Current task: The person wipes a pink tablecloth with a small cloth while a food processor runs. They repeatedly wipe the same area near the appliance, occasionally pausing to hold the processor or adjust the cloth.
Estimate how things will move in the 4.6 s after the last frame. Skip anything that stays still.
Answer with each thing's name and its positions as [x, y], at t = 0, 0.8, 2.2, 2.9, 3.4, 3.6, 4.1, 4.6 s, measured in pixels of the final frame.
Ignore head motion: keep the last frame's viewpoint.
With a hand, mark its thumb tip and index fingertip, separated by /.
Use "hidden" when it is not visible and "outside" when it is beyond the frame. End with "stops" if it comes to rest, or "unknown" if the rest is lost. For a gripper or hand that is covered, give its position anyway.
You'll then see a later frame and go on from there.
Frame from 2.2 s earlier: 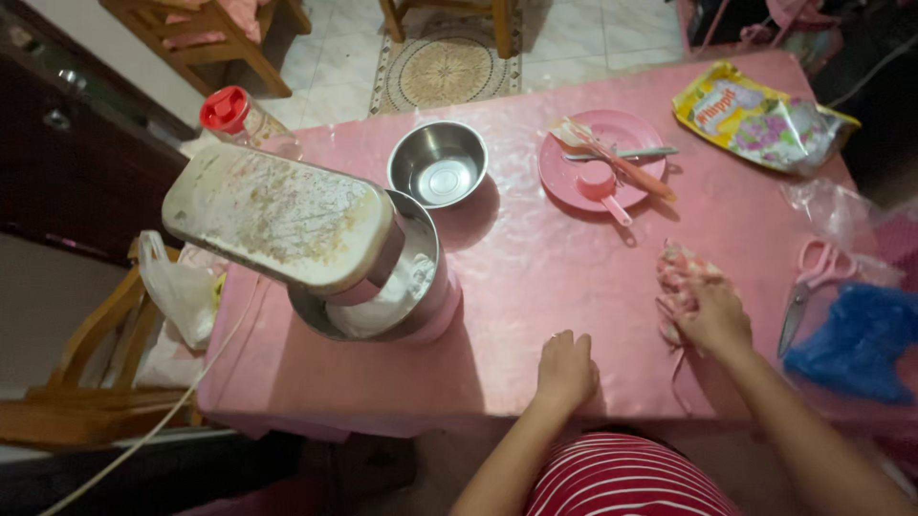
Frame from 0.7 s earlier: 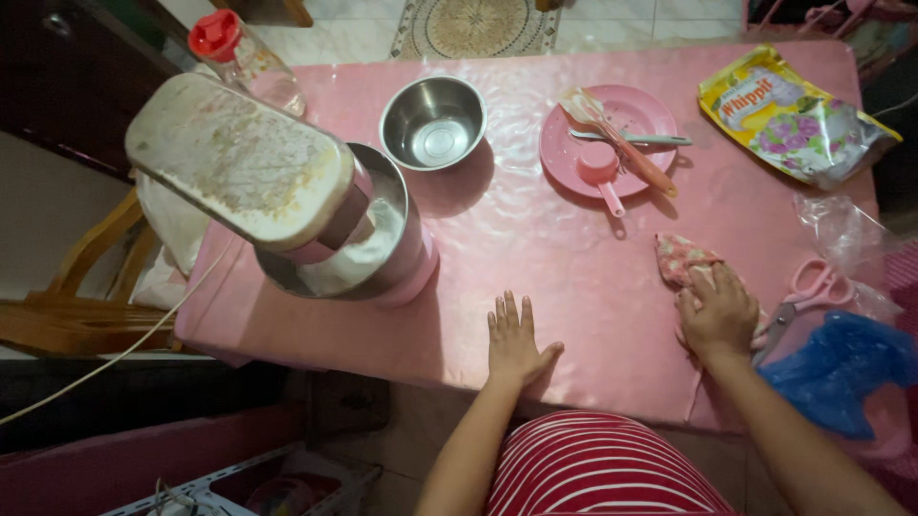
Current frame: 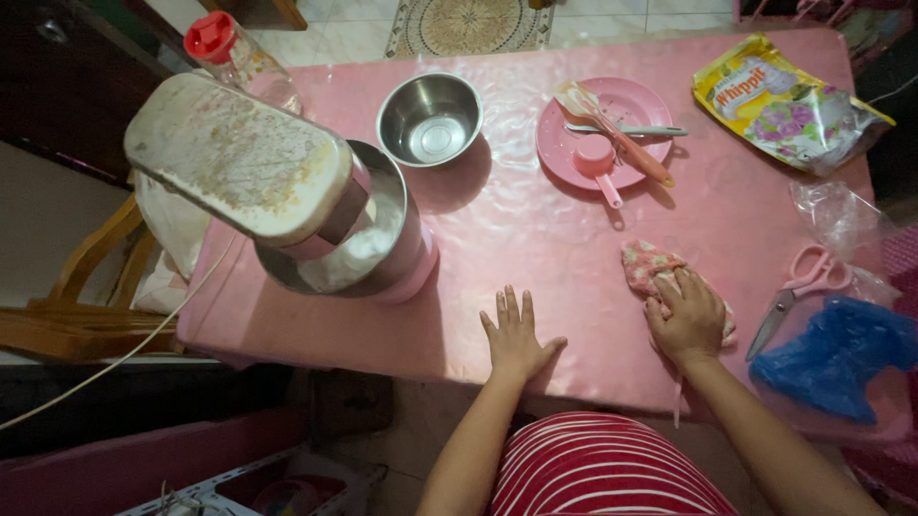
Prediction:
left hand: [566, 341]/[526, 294] [563, 358]/[522, 296] stops

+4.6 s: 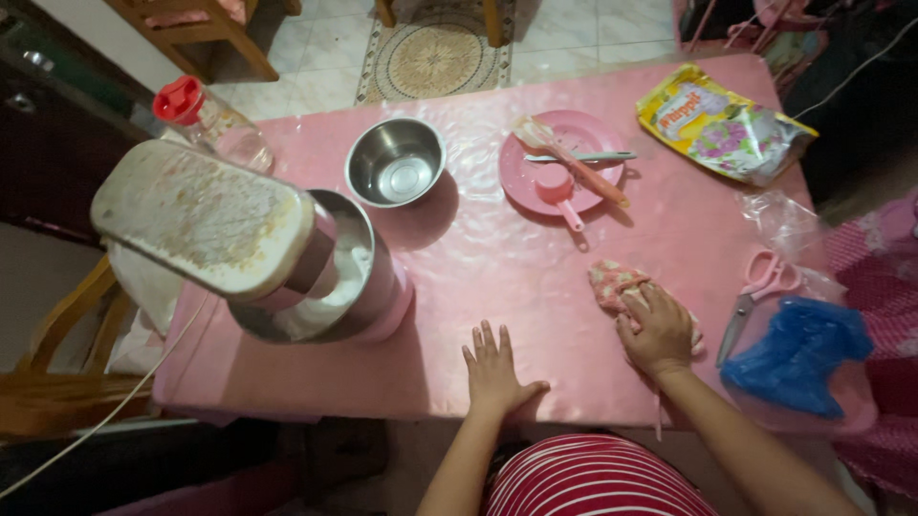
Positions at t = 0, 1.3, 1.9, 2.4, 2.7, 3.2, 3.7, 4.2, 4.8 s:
pink and white patterned cloth: [635, 301] [642, 320] stops
left hand: [549, 387]/[502, 327] [545, 374]/[506, 327] stops
right hand: [621, 316]/[623, 299] [622, 340]/[634, 313] stops

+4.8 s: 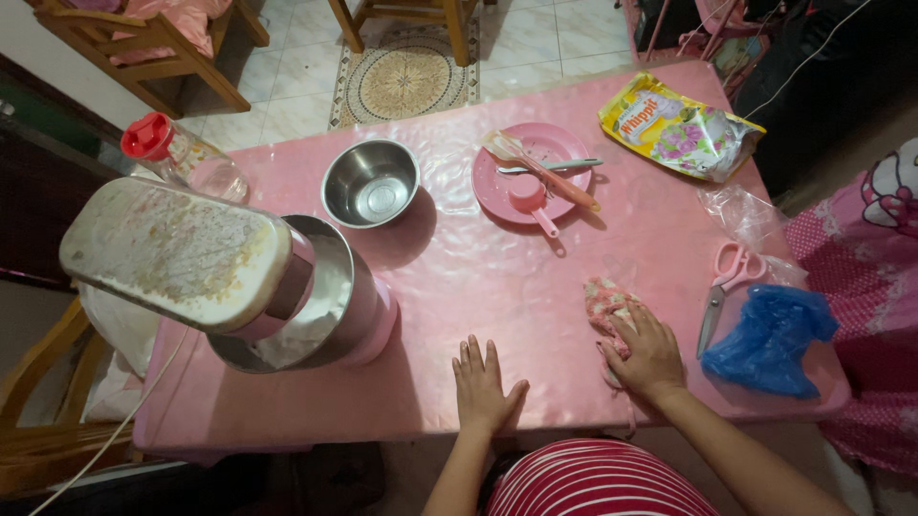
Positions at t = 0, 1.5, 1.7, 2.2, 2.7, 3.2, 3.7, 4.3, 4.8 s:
left hand: [526, 380]/[489, 341] [523, 378]/[490, 342] [522, 379]/[489, 341] [523, 378]/[490, 341] [523, 378]/[489, 341] [521, 377]/[490, 340] [523, 379]/[490, 345] [521, 373]/[489, 346] [497, 359]/[485, 363]
right hand: [604, 346]/[611, 316] [605, 345]/[612, 317] [605, 346]/[611, 317] [605, 347]/[611, 317] [605, 346]/[611, 317] [605, 347]/[611, 318] [604, 349]/[595, 330] stops

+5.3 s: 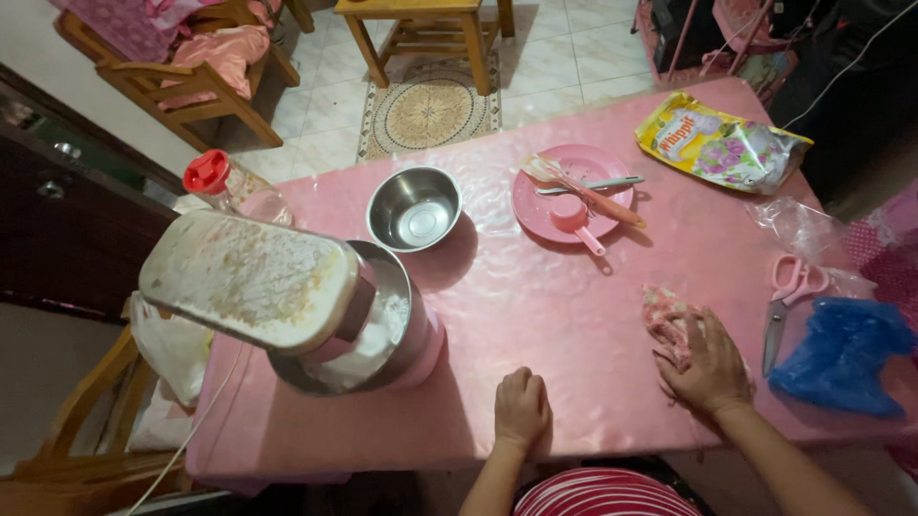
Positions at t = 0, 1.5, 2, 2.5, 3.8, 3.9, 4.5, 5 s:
pink and white patterned cloth: [677, 330] [686, 279] stops
left hand: [541, 394]/[537, 391] [540, 386]/[528, 361] [536, 387]/[515, 361] stops
right hand: [660, 360]/[689, 310] [679, 297]/[678, 270] [680, 296]/[678, 273] [671, 296]/[680, 269] [672, 296]/[681, 269] [672, 296]/[682, 270] [671, 295]/[681, 269] [681, 297]/[681, 272]

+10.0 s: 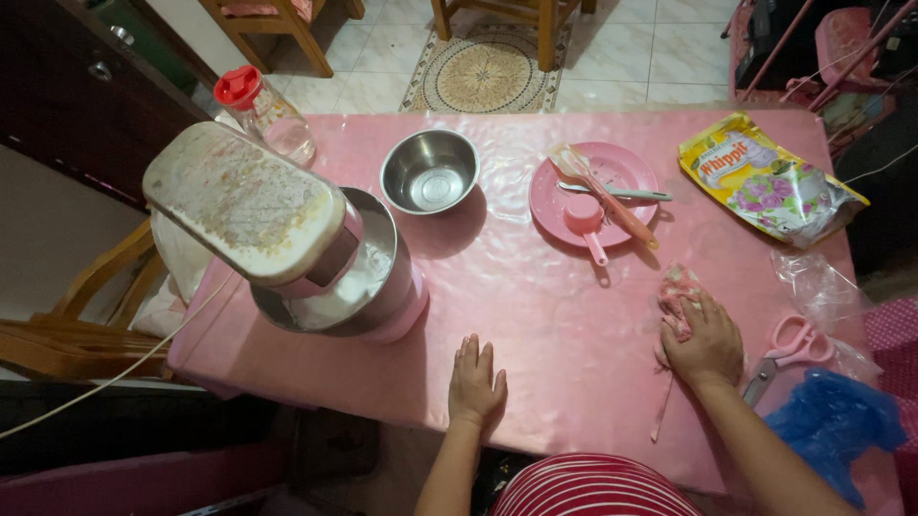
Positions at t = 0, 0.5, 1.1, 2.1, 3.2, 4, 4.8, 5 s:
pink and white patterned cloth: [681, 308] [682, 308] [683, 309] [683, 308] [676, 307] [618, 316] [596, 328] [596, 328]
left hand: [505, 372]/[490, 345] [502, 373]/[490, 344] [502, 373]/[491, 345] [502, 372]/[490, 345] [502, 373]/[489, 344] [482, 340]/[446, 296] [461, 326]/[424, 279] [455, 325]/[426, 284]
right hand: [662, 321]/[680, 298] [672, 325]/[677, 300] [672, 325]/[677, 300] [671, 325]/[678, 299] [669, 326]/[680, 301] [603, 337]/[613, 306] [519, 353]/[519, 323] [519, 354]/[518, 324]

